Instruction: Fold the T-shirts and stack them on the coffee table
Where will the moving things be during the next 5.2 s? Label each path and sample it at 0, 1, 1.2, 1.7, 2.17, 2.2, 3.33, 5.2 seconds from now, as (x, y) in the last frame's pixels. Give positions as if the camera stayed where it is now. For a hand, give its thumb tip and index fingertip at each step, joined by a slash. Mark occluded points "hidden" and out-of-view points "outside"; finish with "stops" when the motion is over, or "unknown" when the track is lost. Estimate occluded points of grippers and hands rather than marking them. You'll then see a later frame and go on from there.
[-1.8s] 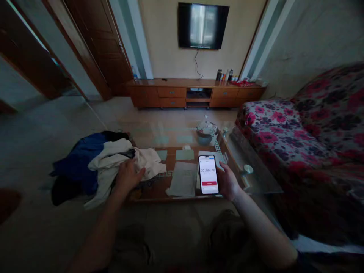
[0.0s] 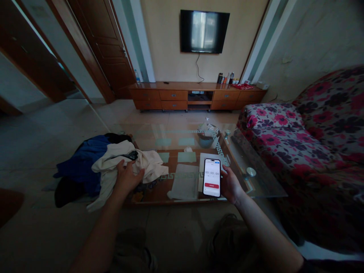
smartphone: (212, 177) (211, 182) (211, 181) (211, 181) (211, 182) (210, 182) (212, 185) hidden
right hand: (221, 167)/(212, 167) (219, 168)/(210, 169) (218, 168)/(210, 169) (219, 169)/(210, 169) (218, 169)/(211, 171) (218, 169)/(211, 170) (214, 174)/(210, 178) unknown

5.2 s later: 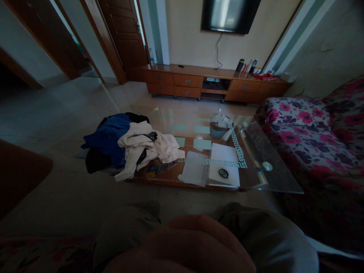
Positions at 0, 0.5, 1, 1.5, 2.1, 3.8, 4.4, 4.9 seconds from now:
white T-shirt with black print: (147, 147) (147, 147) (147, 147) (148, 145) (182, 158) (232, 187) (240, 173) (222, 172)

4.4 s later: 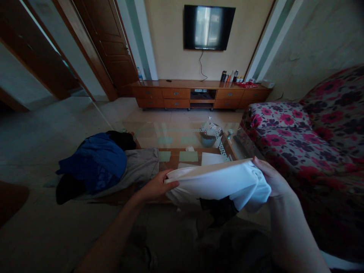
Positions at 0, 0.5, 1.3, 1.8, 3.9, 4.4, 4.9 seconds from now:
white T-shirt with black print: (219, 188) (202, 188) (219, 186) (213, 188) (191, 192) (194, 187) (194, 191)
left hand: (178, 182)/(180, 174) (182, 176)/(182, 170) (197, 214)/(197, 202) (184, 194)/(181, 188) (183, 184)/(184, 173) (171, 169)/(172, 166) (147, 169)/(150, 177)
right hand: (251, 160)/(248, 167) (221, 179)/(223, 164) (247, 153)/(230, 156) (262, 153)/(262, 160) (204, 187)/(201, 167) (226, 163)/(224, 165) (246, 169)/(237, 171)

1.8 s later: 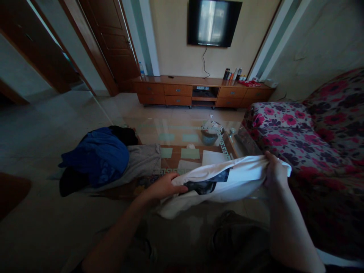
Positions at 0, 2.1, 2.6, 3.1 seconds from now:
white T-shirt with black print: (216, 184) (194, 188) (197, 183) (198, 186)
left hand: (187, 190)/(184, 184) (187, 180)/(187, 170) (176, 165)/(176, 162) (151, 165)/(154, 173)
right hand: (265, 152)/(265, 159) (207, 184)/(205, 164) (230, 161)/(228, 163) (251, 167)/(241, 169)

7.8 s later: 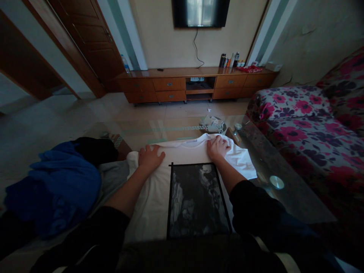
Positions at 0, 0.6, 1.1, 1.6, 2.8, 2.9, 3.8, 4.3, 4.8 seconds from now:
white T-shirt with black print: (189, 191) (190, 190) (190, 189) (192, 191) (194, 190) (195, 191) (209, 190) stops
left hand: (163, 152)/(159, 147) (163, 149)/(159, 140) (130, 162)/(123, 163) (137, 179)/(131, 180) (158, 195)/(154, 175) (154, 196)/(150, 181) (149, 204)/(152, 186) (177, 208)/(177, 188) (177, 208)/(178, 188)
right hand: (211, 141)/(216, 137) (205, 141)/(210, 133) (208, 150)/(211, 144) (212, 189)/(215, 173) (212, 185)/(214, 169) (212, 184)/(214, 168) unknown

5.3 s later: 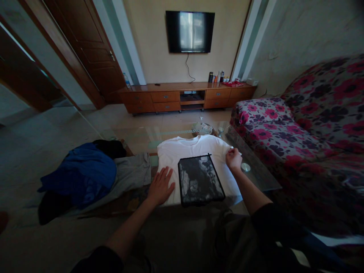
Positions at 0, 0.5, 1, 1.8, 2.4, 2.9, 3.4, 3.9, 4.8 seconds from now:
right hand: (229, 154)/(228, 151) (218, 161)/(217, 155) (214, 160)/(215, 157) (219, 159)/(220, 160) (208, 160)/(205, 156) (206, 160)/(203, 152) (205, 159)/(209, 152) (211, 157)/(218, 152) (248, 202)/(252, 210)

